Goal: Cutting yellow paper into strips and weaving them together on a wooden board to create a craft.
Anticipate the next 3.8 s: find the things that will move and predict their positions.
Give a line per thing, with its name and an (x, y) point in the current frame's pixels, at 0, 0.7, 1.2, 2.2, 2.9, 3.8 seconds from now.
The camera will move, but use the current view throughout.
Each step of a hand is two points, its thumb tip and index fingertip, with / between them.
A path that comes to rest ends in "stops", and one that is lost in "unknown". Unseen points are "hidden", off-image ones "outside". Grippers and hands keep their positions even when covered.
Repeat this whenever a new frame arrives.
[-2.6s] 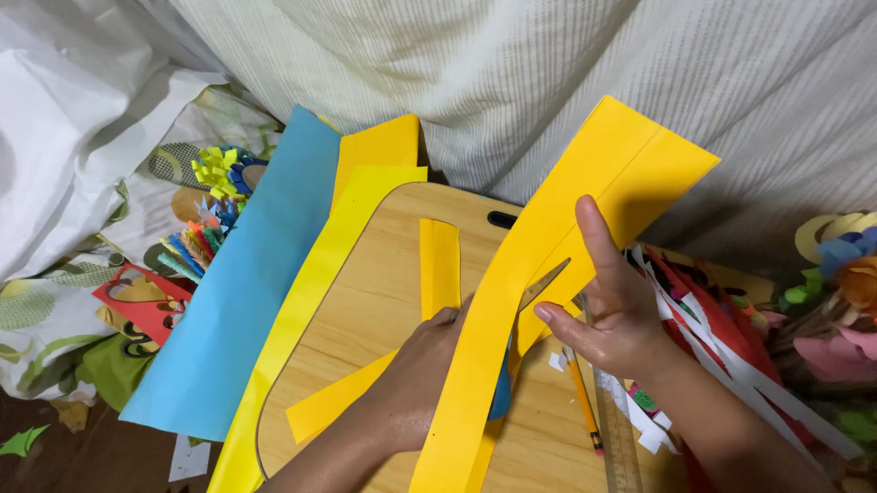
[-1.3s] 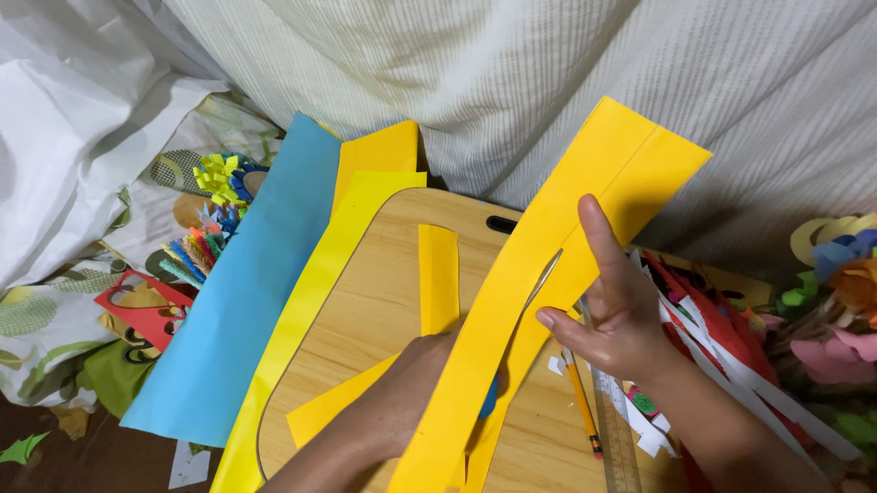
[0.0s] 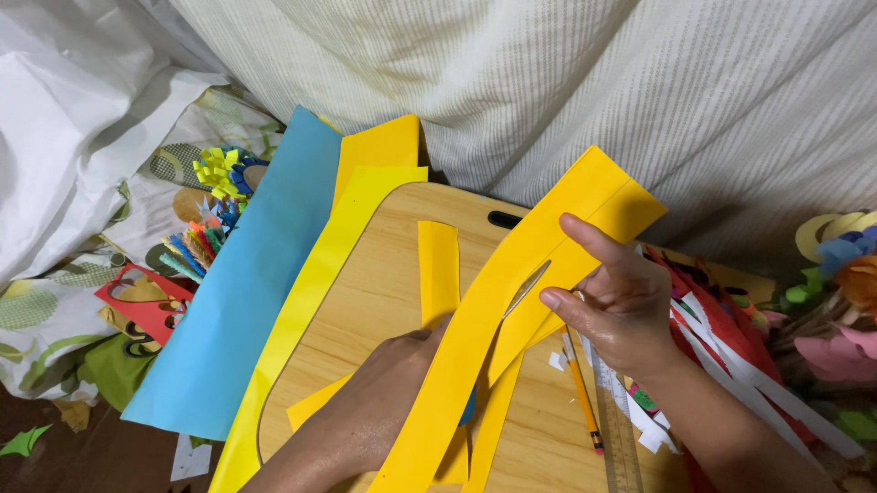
blue-handled scissors: (502, 323) (504, 318) (492, 328) (455, 350) (484, 326) (485, 324)
long wide yellow paper strip: (473, 322) (468, 329) (451, 342) (410, 359) (418, 366) (415, 370)
left hand: (460, 395)/(486, 344) (466, 385)/(490, 336) (458, 388)/(468, 379) (412, 401)/(407, 400) (444, 362)/(477, 336) (461, 360)/(476, 340)
right hand: (547, 293)/(564, 228) (532, 304)/(550, 233) (527, 309)/(541, 240) (547, 297)/(535, 256) (528, 312)/(523, 271) (519, 313)/(511, 268)

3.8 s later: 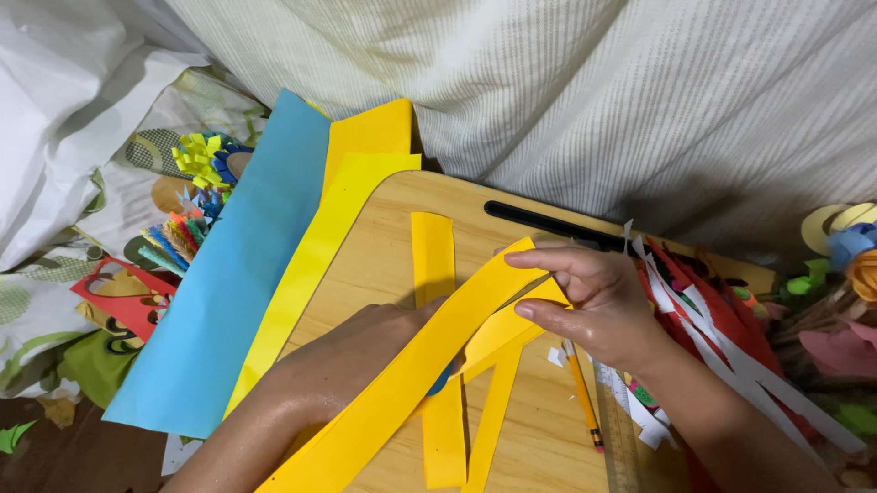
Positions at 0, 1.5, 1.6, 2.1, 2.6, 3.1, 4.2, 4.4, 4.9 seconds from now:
blue-handled scissors: (482, 323) (441, 242) (480, 268) (444, 325) (481, 378) (480, 366) (484, 404) stops
long wide yellow paper strip: (408, 373) (415, 408) stops
yellow paper strip with trimmed end: hidden (552, 269) (552, 289) (539, 254) (540, 257) (529, 284) (533, 328) stops
yellow paper strip: (500, 333) (431, 347) stops
left hand: (458, 363)/(473, 340) (414, 303)/(425, 280) (445, 316)/(464, 289) (461, 380)/(497, 351) (483, 437)/(531, 425) (484, 421)/(528, 410) outside/(543, 453) outside/(545, 469) outside/(546, 463)
right hand: (517, 311)/(510, 263) (556, 263)/(563, 234) (511, 317)/(515, 298) (546, 263)/(544, 229) (550, 266)/(554, 240) (543, 292)/(540, 263) (549, 344)/(519, 317) stops

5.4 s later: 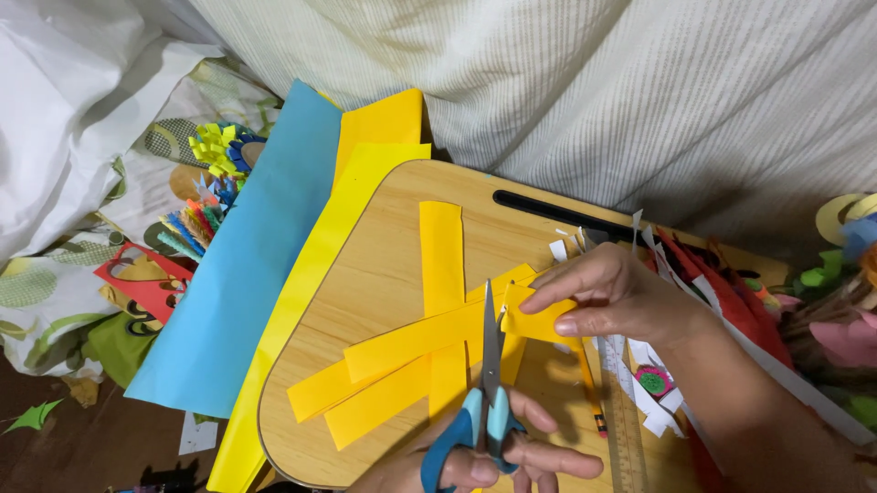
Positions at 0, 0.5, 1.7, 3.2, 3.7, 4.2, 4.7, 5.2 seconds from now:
blue-handled scissors: (489, 381) (491, 382) (480, 360) (302, 336) (294, 307) (270, 314) (377, 299) (365, 367)
yellow paper strip with trimmed end: (539, 316) (536, 327) (535, 332) (522, 229) (511, 233) stops
yellow paper strip: (438, 331) (438, 331) (438, 331) (438, 331) (438, 331) (403, 327) (439, 320) (458, 321)
left hand: (490, 470)/(548, 430) (497, 475)/(553, 433) (495, 448)/(554, 394) (340, 373)/(329, 343) (331, 352)/(309, 309) (322, 353)/(304, 320) (405, 335)/(384, 297) (399, 419)/(379, 369)
right hand: (555, 332)/(527, 309) (552, 340)/(523, 317) (550, 343)/(522, 320) (467, 208)/(449, 225) (418, 302)/(412, 280) (394, 358)/(379, 313) (429, 361)/(422, 296) (476, 333)/(449, 311)

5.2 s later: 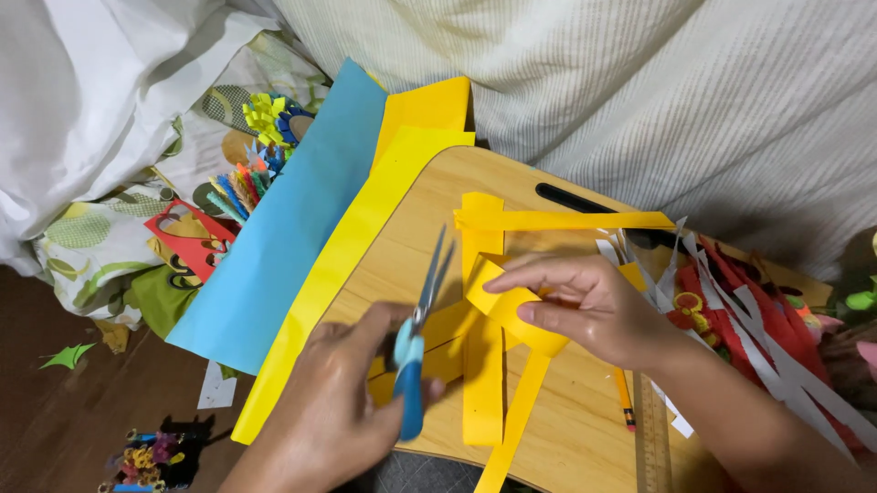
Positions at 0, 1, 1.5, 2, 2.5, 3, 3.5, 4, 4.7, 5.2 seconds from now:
blue-handled scissors: (414, 331) (472, 356) (473, 355) (473, 356) (471, 360) (392, 334) (356, 338) (360, 346) (344, 332) (288, 284)
yellow paper strip: (504, 299) (480, 275) (480, 276) (479, 276) (475, 280) (589, 153) (679, 79) (512, 246) (439, 246) (439, 246)
folded yellow paper strip: (482, 349) (482, 349) (482, 349) (482, 349) (482, 349) (482, 349) (482, 349) (482, 349) (482, 349) (442, 276)
left hand: (444, 383)/(427, 335) (448, 420)/(459, 363) (451, 417)/(460, 365) (445, 412)/(465, 359) (435, 416)/(468, 354) (403, 395)/(423, 327) (376, 389)/(383, 325) (382, 398)/(386, 336) (371, 380)/(373, 319) (353, 311)/(336, 265)
right hand: (520, 313)/(495, 288) (521, 335)/(502, 294) (522, 335)/(502, 295) (521, 337)/(503, 296) (519, 341)/(500, 301) (627, 164)/(633, 135) (706, 62)/(693, 52) (467, 216)/(448, 195) (506, 425)/(463, 411) (425, 321)/(421, 320)

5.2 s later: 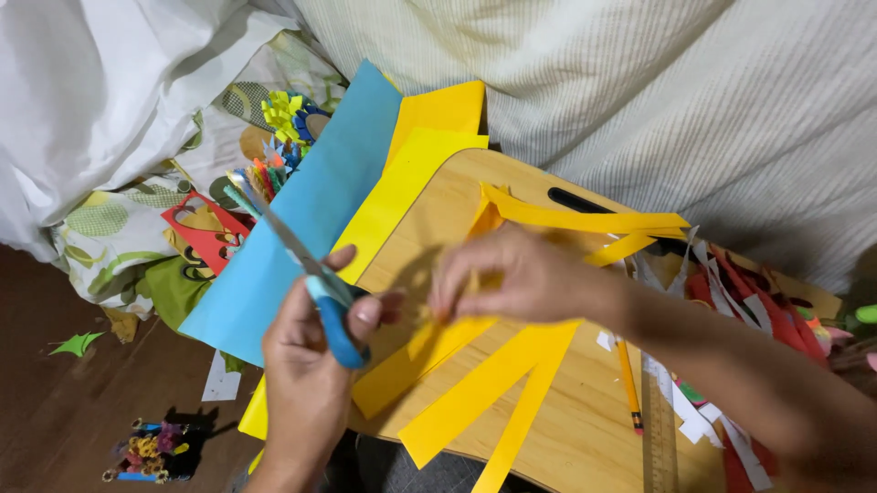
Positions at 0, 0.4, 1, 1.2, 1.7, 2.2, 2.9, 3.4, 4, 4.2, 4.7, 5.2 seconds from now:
blue-handled scissors: (312, 274) (341, 283) (454, 328) (441, 312) (433, 309) (434, 313) (414, 321) (442, 332) stops
folded yellow paper strip: (473, 267) (516, 277) (558, 286) (549, 282) (530, 323) (524, 348) (543, 318) (531, 337) stops
left hand: (376, 302)/(358, 257) (392, 325)/(386, 278) (458, 387)/(492, 337) (442, 364)/(475, 323) (436, 356)/(465, 318) (450, 367)/(464, 314) (392, 381)/(421, 315) (417, 397)/(432, 313) (420, 393)/(437, 312) (423, 393)/(439, 311) (411, 389)/(443, 311) (404, 386)/(439, 314)

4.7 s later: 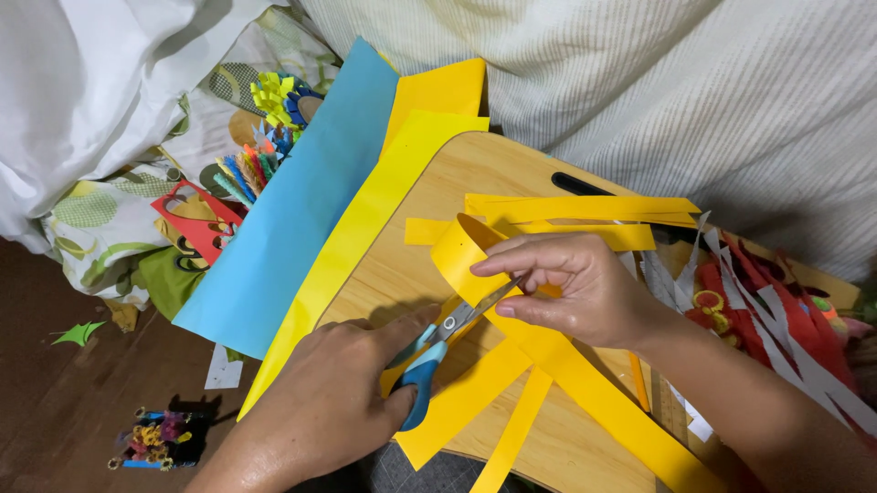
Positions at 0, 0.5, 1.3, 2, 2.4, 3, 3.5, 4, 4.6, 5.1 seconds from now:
blue-handled scissors: (445, 329) (445, 329) (503, 459) (481, 455) (219, 208) (259, 225) (314, 212) (362, 198) (470, 324) (431, 319)
folded yellow paper strip: (537, 342) (538, 343) (518, 220) (531, 245) (496, 209) (485, 204) stops
folded yellow paper strip: (457, 322) (457, 322) (457, 322) (457, 322) (457, 322) (437, 355) (426, 209) (507, 277) (541, 338) (537, 333)
narrow yellow paper offcut: (515, 426) (515, 426) (515, 426) (331, 292) (245, 230) (344, 246) stops
left hand: (407, 389)/(440, 308) (399, 386)/(437, 311) (481, 471)/(452, 436) (435, 450)/(457, 419) (229, 242)/(224, 229) (287, 250)/(253, 242) (365, 251)/(352, 223) (438, 228)/(403, 204) (475, 376)/(459, 320) (395, 380)/(421, 324)
right hand: (500, 311)/(480, 271) (500, 313)/(479, 272) (445, 138)/(429, 126) (477, 219)/(457, 132) (499, 222)/(483, 130) (477, 349)/(451, 324) (465, 240)/(465, 202) (529, 305)/(514, 273) (537, 303)/(506, 243) (524, 303)/(517, 254)

